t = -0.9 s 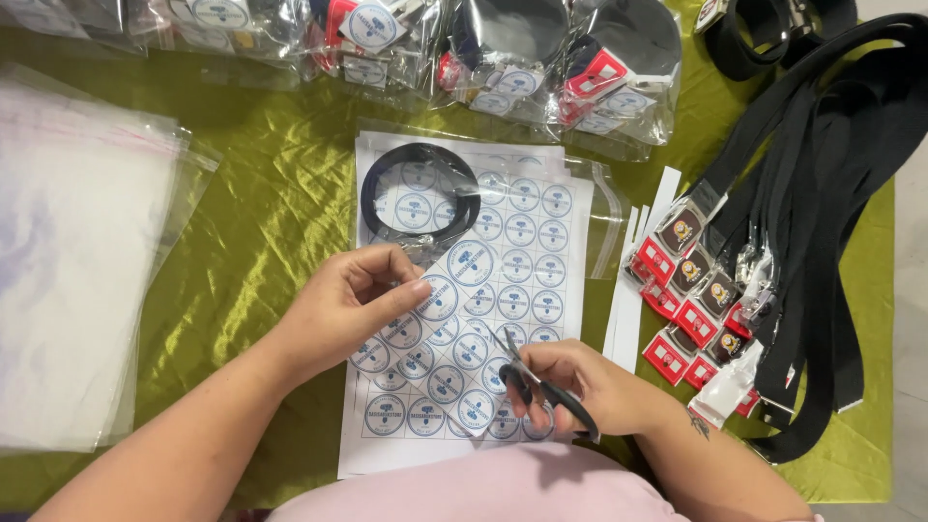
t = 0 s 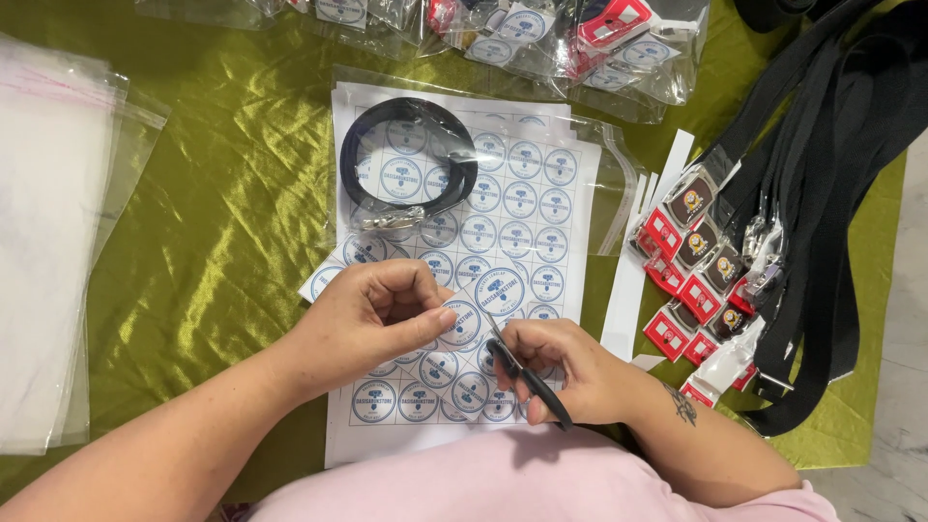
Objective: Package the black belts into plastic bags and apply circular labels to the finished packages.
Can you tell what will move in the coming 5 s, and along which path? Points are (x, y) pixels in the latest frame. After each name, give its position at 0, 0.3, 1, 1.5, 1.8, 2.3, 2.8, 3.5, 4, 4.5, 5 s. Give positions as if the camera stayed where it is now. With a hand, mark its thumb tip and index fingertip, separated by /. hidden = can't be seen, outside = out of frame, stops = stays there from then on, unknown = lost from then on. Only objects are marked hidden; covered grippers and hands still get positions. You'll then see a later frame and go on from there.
black-handled scissors: (510, 360) (511, 358) (513, 355) (518, 362) (514, 363) (515, 362) (509, 327) (488, 300) stops
strip of round blue labels: (423, 348) (423, 348) (416, 348) (414, 384) (419, 392) (419, 387) (402, 358) stops
single round blue label: (499, 291) (495, 288) (493, 290) (482, 299) (489, 312) (487, 309) (459, 277) (685, 260) (560, 182) (433, 209) hidden
clear plastic bag with coiled black belt: (464, 171) (464, 171) (464, 171) (464, 171) (464, 171) (464, 171) (464, 171) (464, 171) (453, 162) (433, 161) (432, 162)
left hand: (456, 321)/(430, 327) (452, 319)/(429, 327) (446, 319)/(431, 322) (448, 332)/(481, 292) (455, 345)/(491, 299) (455, 341)/(490, 298) (436, 313)/(461, 268) (448, 290)/(464, 236) (363, 243)/(367, 114) (356, 247)/(367, 129) (356, 250)/(370, 133)
right hand: (531, 413)/(527, 378) (523, 408)/(529, 376) (505, 389)/(530, 373) (509, 395)/(540, 375) (507, 406)/(533, 379) (505, 396)/(538, 375) (524, 357)/(535, 322) (691, 270)/(705, 263) (579, 183)/(570, 173) (458, 212)/(443, 202) (430, 216)/(442, 198)

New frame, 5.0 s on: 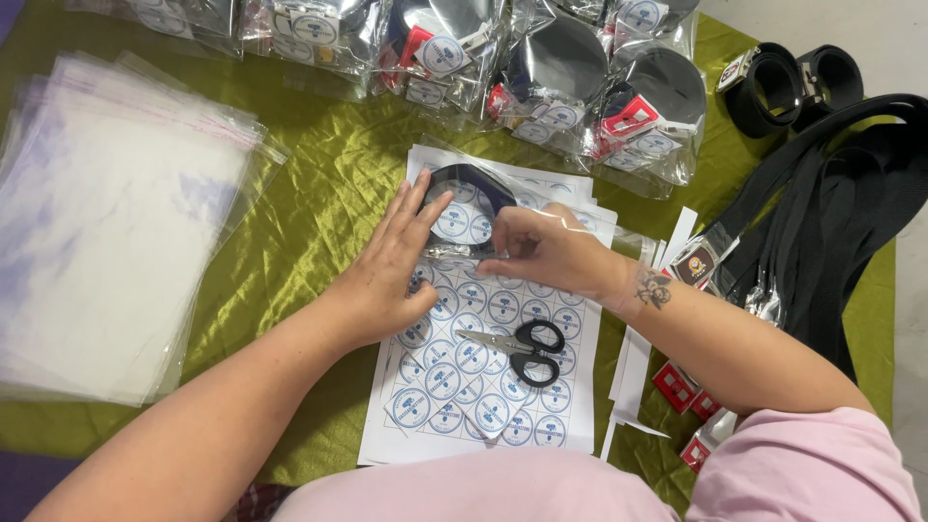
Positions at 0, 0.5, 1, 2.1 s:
clear plastic bag with coiled black belt: (505, 219) (510, 222) (513, 222) (542, 227)
left hand: (422, 286)/(450, 195) (423, 286)/(452, 197) (424, 286)/(454, 197) (478, 254)/(458, 201)
right hand: (484, 265)/(495, 251) (523, 259)/(490, 266) (514, 263)/(479, 270) (695, 255)/(716, 229)

